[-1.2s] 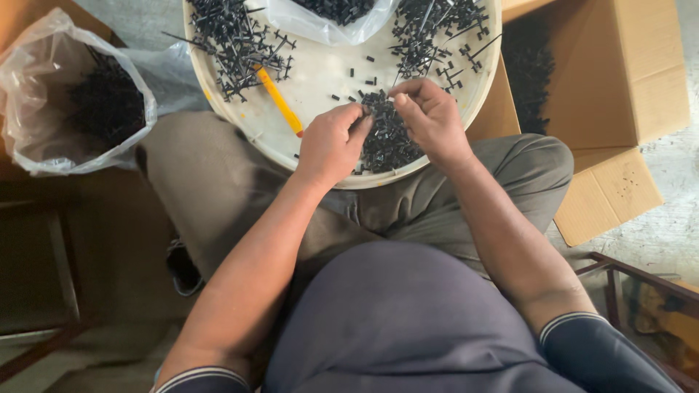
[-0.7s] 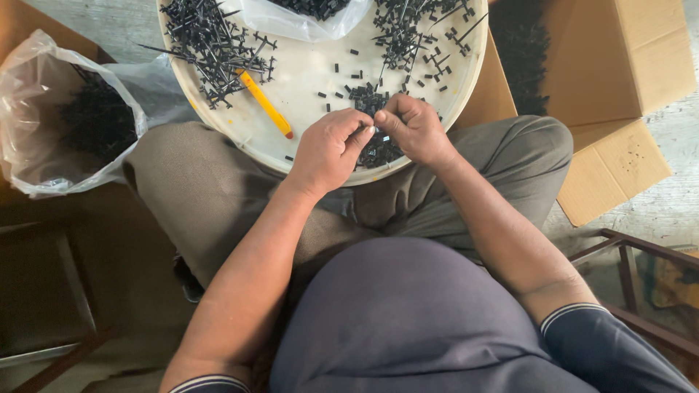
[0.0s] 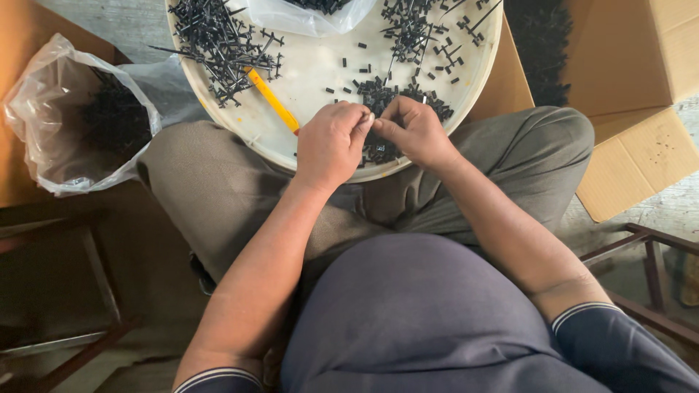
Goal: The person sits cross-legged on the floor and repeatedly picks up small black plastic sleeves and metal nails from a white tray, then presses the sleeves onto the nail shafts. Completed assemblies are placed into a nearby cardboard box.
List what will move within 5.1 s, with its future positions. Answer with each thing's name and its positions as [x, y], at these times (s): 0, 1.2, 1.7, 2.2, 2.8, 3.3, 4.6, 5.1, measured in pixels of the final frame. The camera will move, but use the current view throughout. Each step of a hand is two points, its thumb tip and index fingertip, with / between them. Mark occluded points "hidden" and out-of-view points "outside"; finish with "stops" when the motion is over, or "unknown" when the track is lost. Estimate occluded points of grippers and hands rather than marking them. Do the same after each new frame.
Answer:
small black plastic pieces on a thin stem: [369, 118] [361, 118] [343, 113] [323, 108] [341, 123] [383, 127] [332, 139] [361, 127]
left hand: [368, 118]/[363, 119] [372, 115]/[361, 121] [334, 107]/[332, 122] [312, 88]/[316, 91] [361, 123]/[362, 112] [380, 132]/[379, 124] [339, 114]/[336, 131] [374, 125]/[362, 133]
right hand: [376, 123]/[384, 125] [393, 113]/[387, 121] [366, 146]/[377, 144] [405, 89]/[414, 76] [389, 136]/[389, 126] [390, 134]/[389, 121] [386, 131]/[391, 130] [374, 134]/[376, 131]

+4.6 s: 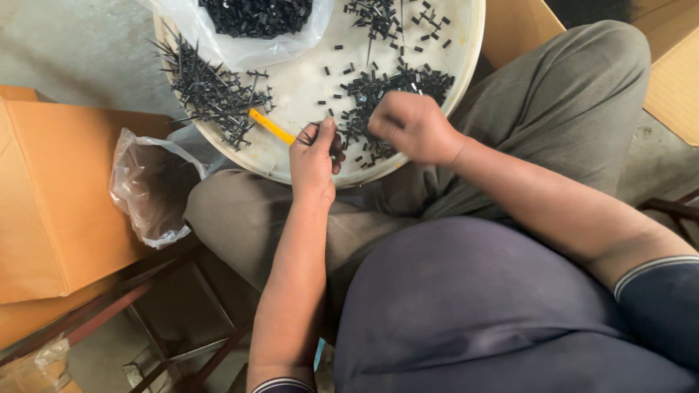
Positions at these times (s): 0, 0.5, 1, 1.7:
small black plastic pieces on a thin stem: [333, 146] [352, 129] [350, 130] [299, 135]
left hand: [331, 121]/[335, 137] [359, 126]/[352, 135] [360, 126]/[351, 134] [272, 119]/[283, 122]
right hand: [376, 124]/[381, 121] [369, 129]/[373, 124] [387, 108]/[383, 115] [375, 120]/[376, 111]

